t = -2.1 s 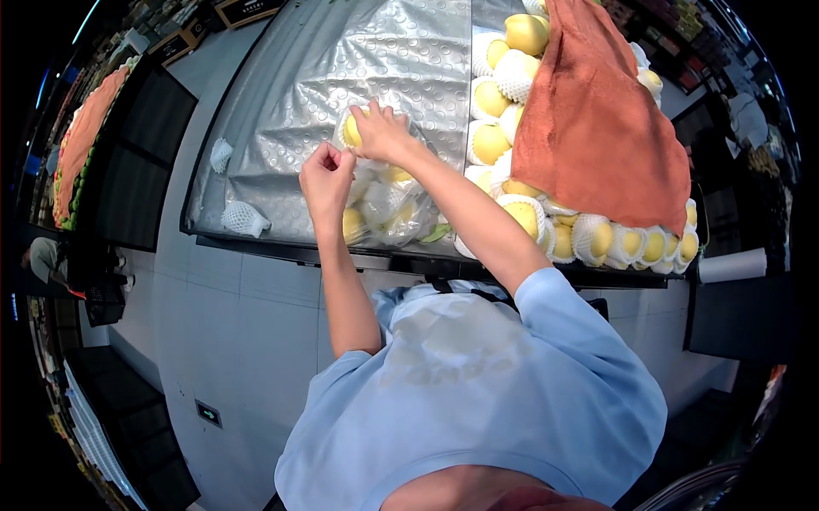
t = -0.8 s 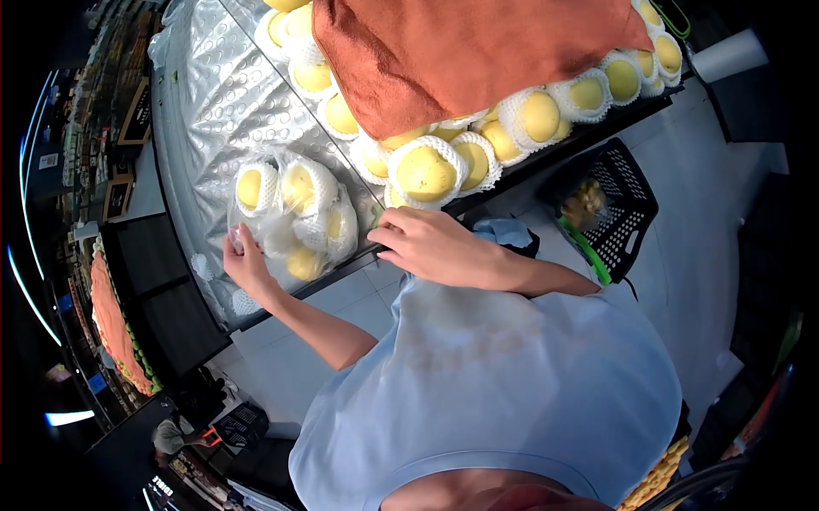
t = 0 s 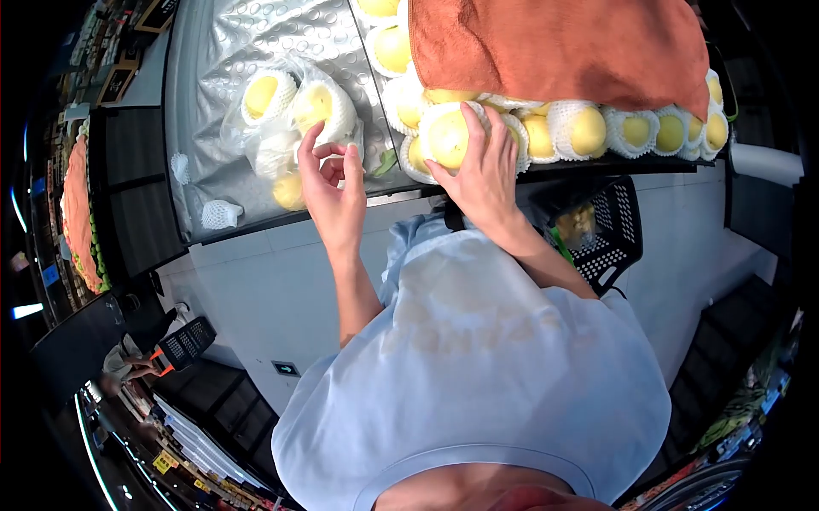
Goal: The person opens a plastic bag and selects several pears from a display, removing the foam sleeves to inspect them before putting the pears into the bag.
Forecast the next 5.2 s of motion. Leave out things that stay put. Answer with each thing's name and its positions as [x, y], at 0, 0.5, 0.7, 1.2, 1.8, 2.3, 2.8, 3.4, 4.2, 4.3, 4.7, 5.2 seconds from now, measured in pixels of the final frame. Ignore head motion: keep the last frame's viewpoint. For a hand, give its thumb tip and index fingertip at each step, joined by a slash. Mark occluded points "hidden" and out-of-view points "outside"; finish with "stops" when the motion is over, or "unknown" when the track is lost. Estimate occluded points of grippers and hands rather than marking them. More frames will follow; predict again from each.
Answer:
yellow pear with small blemish: [453, 137] [504, 152] [523, 149] [462, 168] [416, 169] [416, 175] [359, 226] [365, 197] [366, 201] [367, 202] [383, 190] [402, 179]
white foam net sleeve: [448, 135] [487, 151] [528, 148] [466, 171] [348, 191] [310, 205] [313, 221] [332, 201] [333, 207] [334, 207] [351, 200] [373, 197]
left hand: [353, 148]/[322, 126] [440, 176]/[430, 145] [465, 183]/[465, 145] [484, 215]/[447, 132] [320, 222]/[337, 173] [278, 246]/[276, 214] [284, 253]/[286, 217] [303, 236]/[332, 193] [304, 222]/[340, 177] [303, 221]/[341, 175] [317, 206]/[364, 170] [322, 194]/[388, 158]
right hand: [436, 163]/[467, 106] [496, 166]/[519, 116] [568, 150]/[525, 116] [499, 144]/[455, 139] [447, 140]/[397, 144] [438, 138]/[377, 172] [377, 270]/[318, 199] [350, 250]/[335, 172] [368, 244]/[337, 201] [371, 247]/[340, 197] [368, 220]/[359, 161] [394, 208]/[383, 133]

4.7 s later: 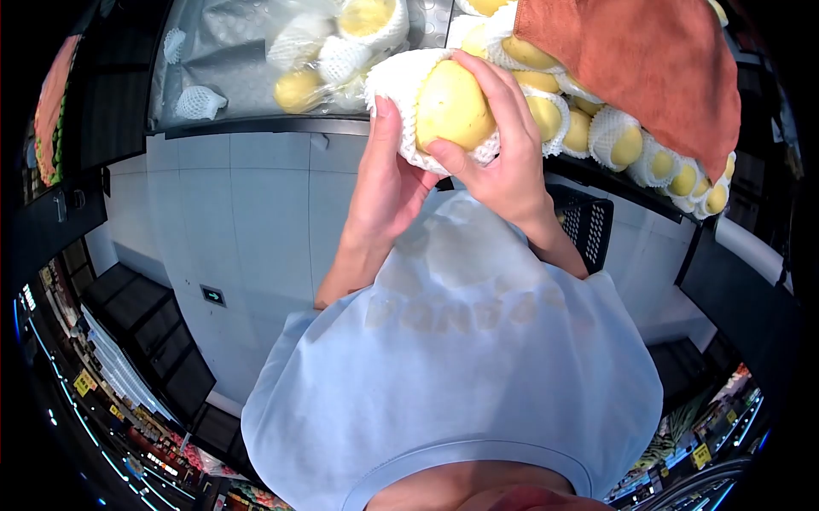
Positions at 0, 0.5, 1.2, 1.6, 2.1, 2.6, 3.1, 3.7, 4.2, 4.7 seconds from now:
clear plastic bag of pears: [333, 51] [333, 51] [333, 51] [333, 51] [333, 51] [333, 51] [333, 51] [333, 51] [333, 51] [346, 40]
yellow pear with small blemish: [452, 109] [482, 104] [492, 95] [482, 95] [462, 99] [449, 110] [426, 102] [443, 128] [485, 121] [481, 18]
white foam net sleeve: [412, 105] [441, 108] [449, 101] [438, 98] [433, 89] [420, 102] [397, 99] [421, 113] [472, 110] [488, 28]
left hand: [370, 95]/[428, 82] [398, 77]/[471, 78] [409, 73]/[477, 70] [393, 73]/[468, 65] [386, 73]/[452, 63] [389, 95]/[419, 76] [355, 102]/[401, 75] [390, 111]/[424, 91] [455, 111]/[453, 79] [304, 1]/[295, 24]
right hand: [435, 132]/[458, 62] [478, 128]/[497, 48] [498, 114]/[509, 44] [497, 112]/[505, 41] [452, 143]/[460, 85] [433, 155]/[464, 70] [423, 144]/[414, 83] [429, 171]/[447, 89] [456, 165]/[488, 75] [522, 8]/outside

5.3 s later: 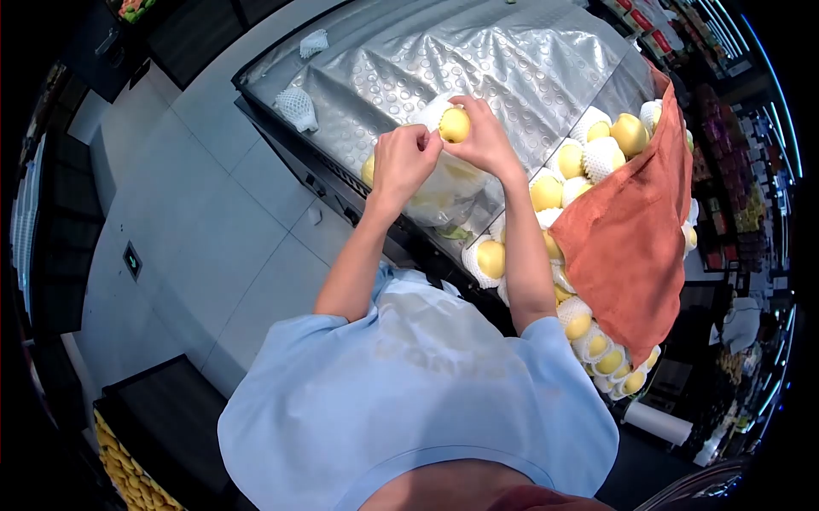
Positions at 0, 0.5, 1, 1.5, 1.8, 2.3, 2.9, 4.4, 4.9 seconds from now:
clear plastic bag of pears: [435, 179] [439, 174] [441, 183] [442, 180] [449, 173] [445, 175] [443, 176] [490, 148] [495, 167]
yellow pear with small blemish: [450, 124] [463, 135] [463, 146] [442, 146] [443, 155] [443, 155] [443, 155] [513, 143] [515, 165]
white foam net sleeve: [439, 119] [448, 134] [449, 147] [435, 142] [449, 158] [449, 158] [449, 158] [510, 145] [514, 166]
left hand: [438, 135]/[425, 147] [431, 137]/[415, 128] [423, 136]/[425, 122] [432, 136]/[425, 116] [429, 142]/[416, 123] [430, 141]/[420, 136] [447, 133]/[440, 134] [436, 39]/[429, 50] [451, 61]/[443, 69]
right hand: [441, 141]/[457, 99] [456, 156]/[465, 113] [459, 171]/[462, 124] [440, 156]/[441, 126] [477, 123]/[491, 114] [481, 115]/[481, 130] [477, 123]/[477, 132] [576, 155]/[566, 168] [573, 173]/[574, 180]

